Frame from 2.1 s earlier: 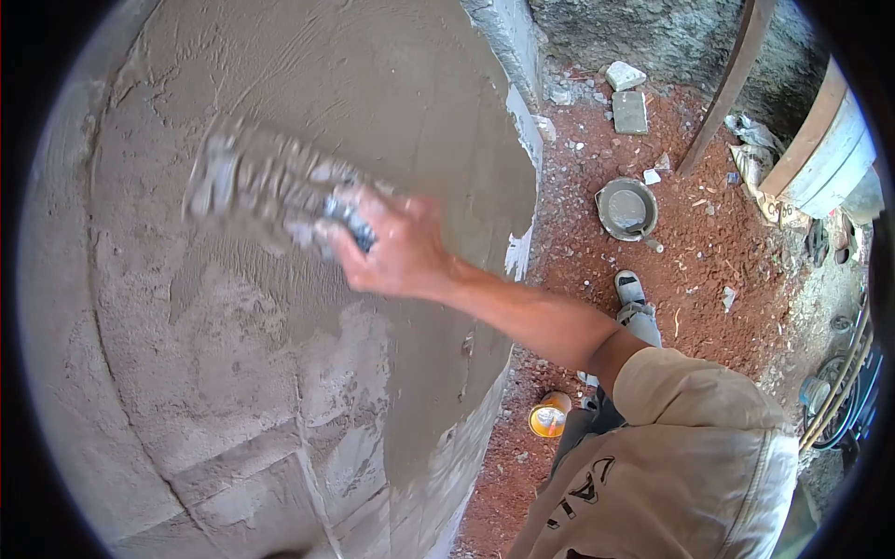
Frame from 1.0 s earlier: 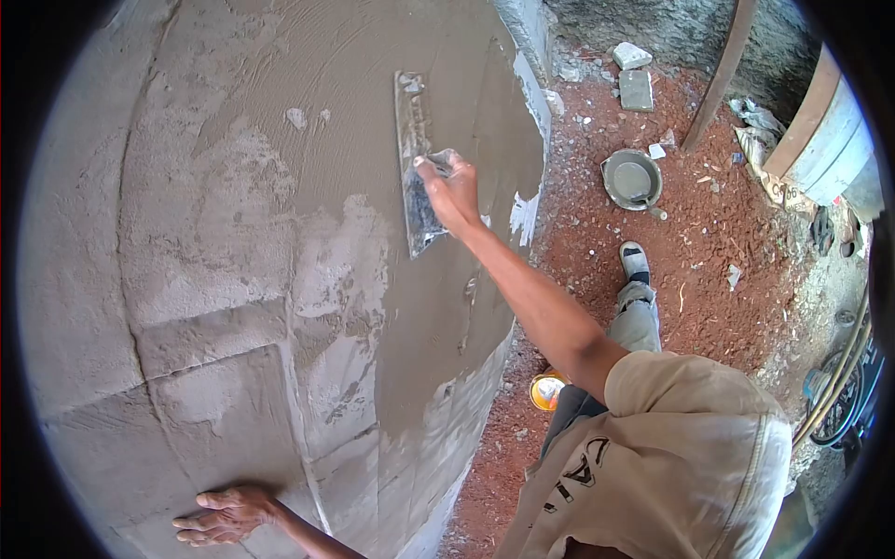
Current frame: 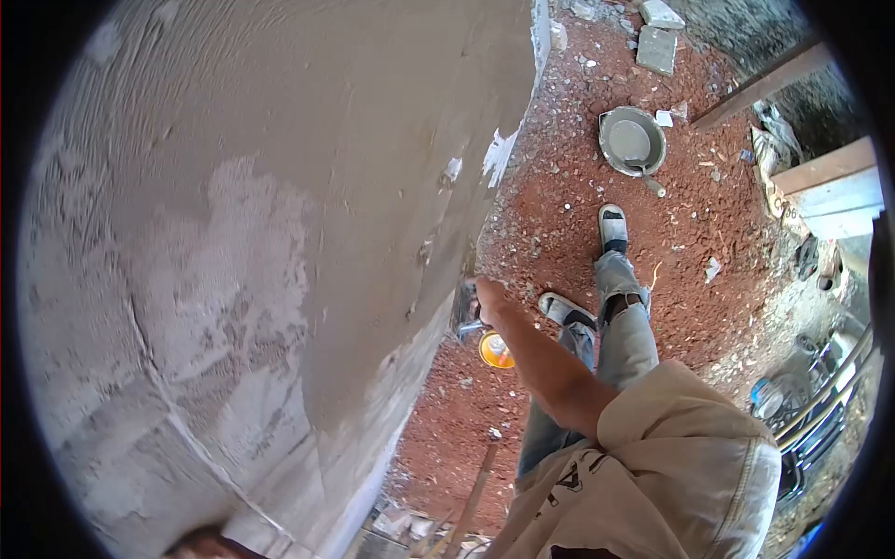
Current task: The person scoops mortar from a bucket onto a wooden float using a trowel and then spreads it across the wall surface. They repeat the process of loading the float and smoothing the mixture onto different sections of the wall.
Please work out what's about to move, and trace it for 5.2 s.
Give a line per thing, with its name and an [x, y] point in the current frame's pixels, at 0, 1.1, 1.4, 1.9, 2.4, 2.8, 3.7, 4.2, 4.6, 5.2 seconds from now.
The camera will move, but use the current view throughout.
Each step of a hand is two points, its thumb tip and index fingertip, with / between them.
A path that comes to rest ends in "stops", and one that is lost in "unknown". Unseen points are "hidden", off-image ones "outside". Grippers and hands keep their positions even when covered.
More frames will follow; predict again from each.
rectangular plastering float: [466, 293] [627, 187] [596, 155] [606, 107] [666, 137] [605, 114] [623, 138] [622, 142] [595, 131] [621, 163]
pointed trowel with wooden handle: [645, 175] [645, 175] [645, 175] [654, 163] [657, 189] [653, 166] [653, 153] [644, 179] [643, 161] [643, 151]
right hand: [470, 277]/[472, 282] [641, 181]/[632, 187] [654, 184]/[661, 173] [660, 182]/[660, 182] [657, 183]/[657, 186] [663, 187]/[664, 187] [663, 158]/[665, 160] [647, 180]/[649, 178] [652, 175]/[653, 180] [638, 177]/[642, 182]

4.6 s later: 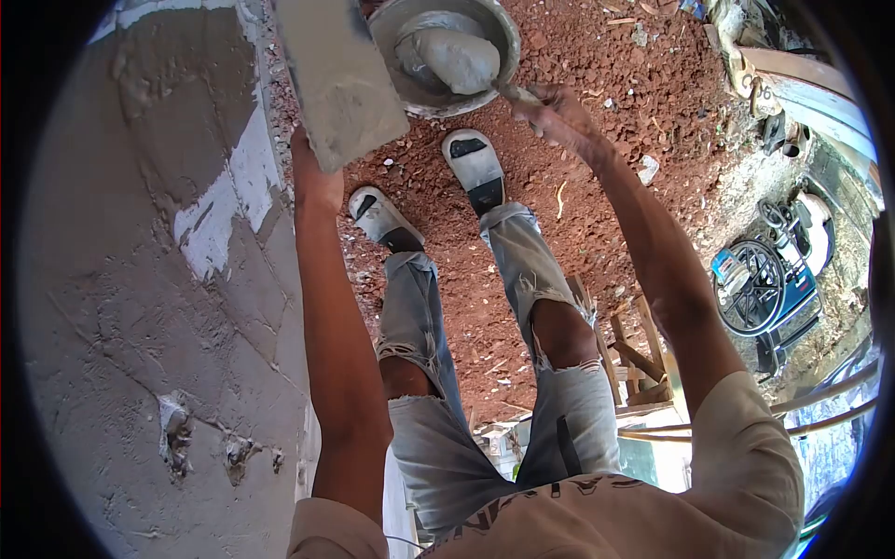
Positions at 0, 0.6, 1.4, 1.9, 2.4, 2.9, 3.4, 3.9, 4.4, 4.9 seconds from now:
rectangular plastering float: [340, 77] [424, 125] [412, 126] [383, 159] [344, 259] [207, 262] [229, 207] [240, 218] [247, 168] [206, 294]
pointed trowel with wooden handle: [485, 80] [449, 140] [480, 192] [475, 92] [475, 92] hidden hidden hidden hidden hidden
left hand: [342, 121]/[338, 107] [447, 191]/[455, 170] [425, 191]/[438, 175] [386, 237]/[405, 213] [355, 349]/[384, 320] [344, 376]/[325, 364] [350, 377]/[330, 368] [336, 367]/[319, 361] [332, 360]/[312, 357] [342, 373]/[324, 360]
right hand: [512, 110]/[518, 114] [450, 237]/[472, 223] [498, 286]/[507, 241] [489, 144]/[486, 122] [385, 262]/[349, 270] [214, 264]/[213, 253] [243, 193]/[245, 214] [249, 211]/[247, 228] [252, 167]/[252, 179] [230, 287]/[239, 306]

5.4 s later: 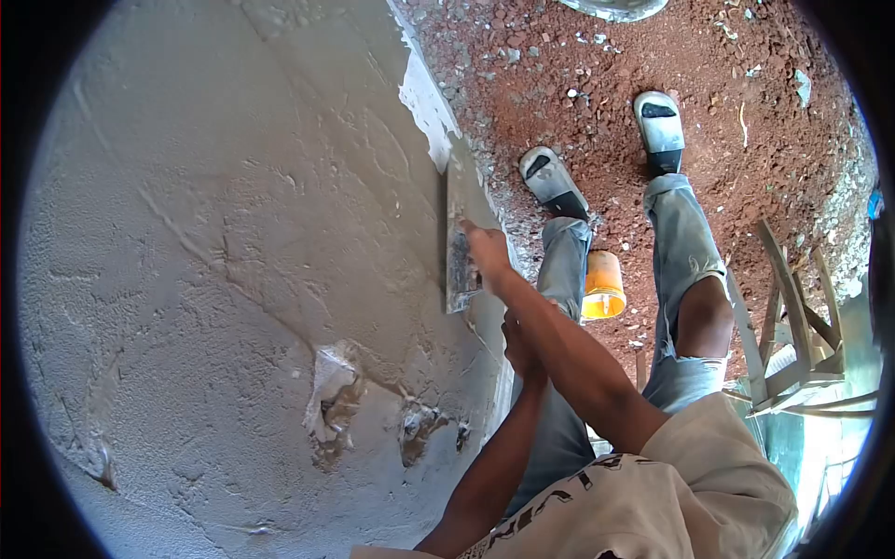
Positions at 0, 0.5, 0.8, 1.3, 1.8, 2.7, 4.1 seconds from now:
rectangular plastering float: [459, 235] [352, 337] [332, 326] [354, 272] [324, 455] [407, 253] [469, 271]
left hand: [553, 311]/[523, 312] [557, 304]/[525, 302] [570, 307]/[536, 304] [571, 322]/[542, 314] [573, 314]/[543, 314] [579, 334]/[559, 313] [578, 329]/[561, 326]
right hand: [458, 218]/[464, 242] [375, 337]/[380, 315] [366, 342]/[384, 328] [371, 290]/[394, 299] [372, 450]/[394, 428] [410, 261]/[439, 284] [466, 225]/[473, 245]

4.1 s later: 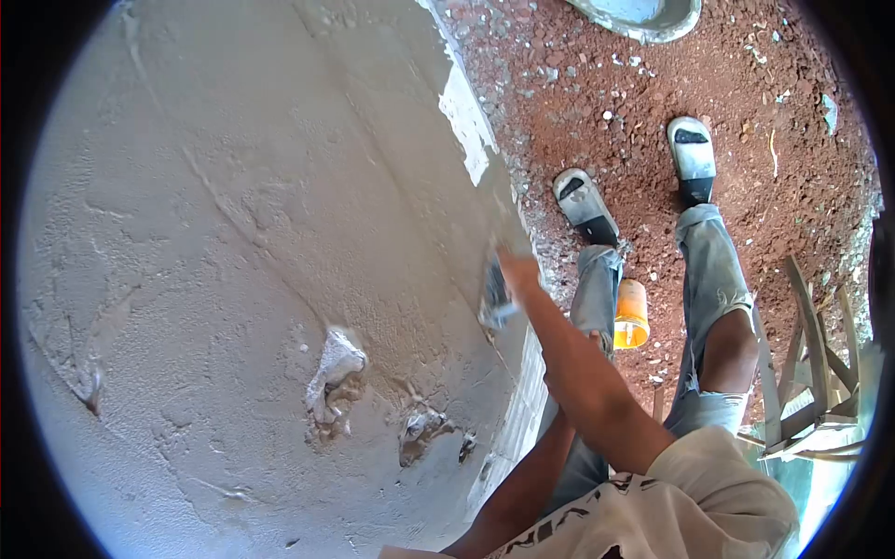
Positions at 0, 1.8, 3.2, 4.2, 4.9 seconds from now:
rectangular plastering float: [494, 284] hidden outside [679, 58] [639, 49]
pointed trowel with wooden handle: hidden hidden [685, 42] [704, 29] [734, 16]

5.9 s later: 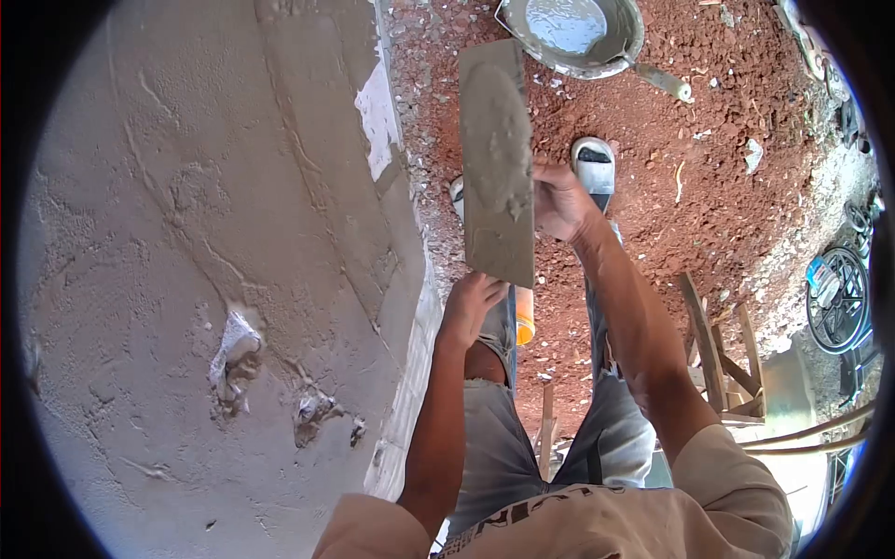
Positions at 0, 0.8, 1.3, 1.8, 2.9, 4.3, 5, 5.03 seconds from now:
rectangular plastering float: [496, 165] [365, 125] [379, 79] [388, 60] [392, 109] [383, 132] [356, 200] [350, 205]
left hand: [486, 278]/[494, 272] [445, 306]/[425, 307] [442, 301]/[421, 303] [436, 295]/[416, 296] [448, 302]/[424, 298] [462, 326]/[438, 318] [464, 337]/[442, 323] [464, 337]/[442, 325]
right hand: [527, 160]/[497, 157] [373, 124]/[373, 122] [381, 79]/[379, 83] [388, 53]/[386, 57] [396, 114]/[398, 122] [385, 124]/[388, 132] [367, 197]/[368, 202] [363, 199]/[364, 204]

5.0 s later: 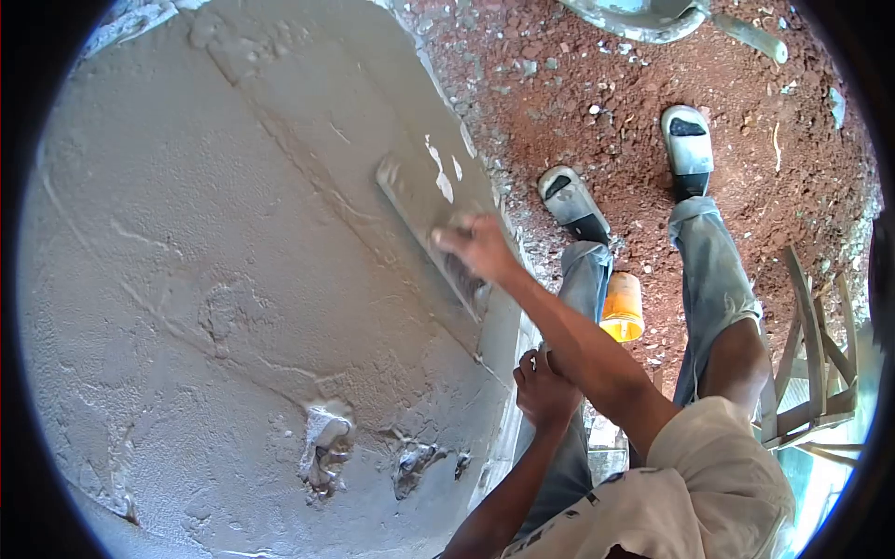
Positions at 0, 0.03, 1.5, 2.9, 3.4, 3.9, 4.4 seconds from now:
rectangular plastering float: [431, 238] [424, 247] [704, 295] [758, 144] [757, 78] [751, 77] [744, 66]
pointed trowel with wooden handle: [703, 14] [703, 14] [703, 14] [837, 184] [843, 161] [755, 26] [773, 105]
left hand: [570, 366]/[546, 353] [570, 366]/[546, 354] [637, 413]/[685, 380] [749, 178]/[759, 177] [760, 114]/[765, 109] [746, 112]/[751, 108] [737, 106]/[744, 110]
right hand: [442, 233]/[445, 236] [438, 239]/[441, 241] [756, 262]/[705, 233] unknown

